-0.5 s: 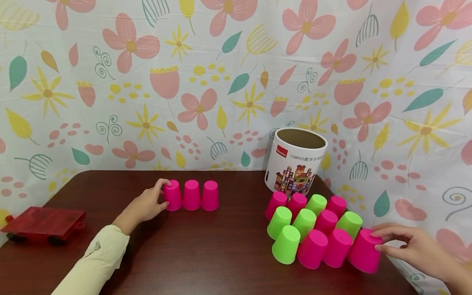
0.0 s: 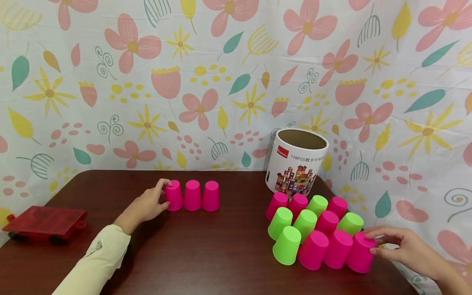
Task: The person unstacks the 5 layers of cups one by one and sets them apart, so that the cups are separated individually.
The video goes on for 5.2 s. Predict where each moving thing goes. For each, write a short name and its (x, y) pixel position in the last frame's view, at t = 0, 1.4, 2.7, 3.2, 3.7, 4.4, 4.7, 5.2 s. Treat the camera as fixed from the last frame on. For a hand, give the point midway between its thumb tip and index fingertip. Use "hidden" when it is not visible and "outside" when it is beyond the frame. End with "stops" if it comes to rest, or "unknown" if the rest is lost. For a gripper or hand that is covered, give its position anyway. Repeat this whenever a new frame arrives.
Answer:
pink plastic cup: (361, 252) (346, 248) stops
pink plastic cup: (211, 196) (211, 196) (211, 196) (211, 196) (211, 196) (231, 199) (242, 201) (249, 206)
right hand: (376, 242) (330, 202) (226, 183) (220, 190) (219, 190) (240, 191) (252, 193) (259, 198)

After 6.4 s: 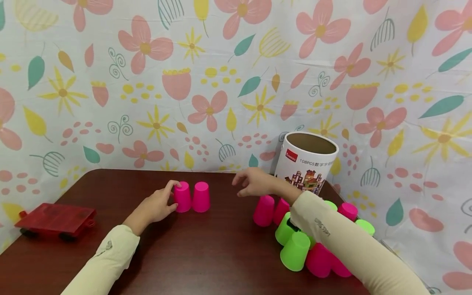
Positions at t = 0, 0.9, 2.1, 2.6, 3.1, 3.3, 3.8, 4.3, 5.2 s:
pink plastic cup: (201, 197) (201, 197) (235, 205) (257, 219) (262, 220) (263, 222) (263, 228) (262, 229) (267, 229)
right hand: (244, 191) (208, 192) (244, 198) (265, 210) (271, 213) (274, 215) (279, 216) (273, 219) (276, 213)

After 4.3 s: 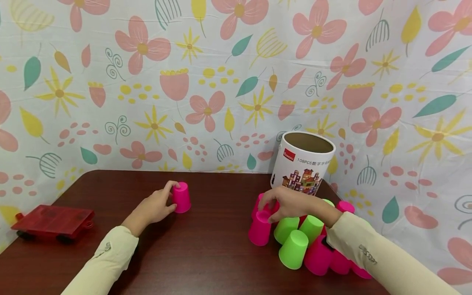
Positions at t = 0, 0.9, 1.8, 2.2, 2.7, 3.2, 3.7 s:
pink plastic cup: (260, 228) (265, 228) (270, 227) stops
pink plastic cup: (181, 197) (182, 197) (183, 200) (187, 204) (222, 226) (254, 250) (268, 250)
left hand: (185, 197) (188, 195) (191, 197) (199, 199) (233, 221) (266, 246) (280, 245)
right hand: (271, 218) (275, 212) (297, 216) (299, 221) (300, 225) (295, 222) (292, 218)

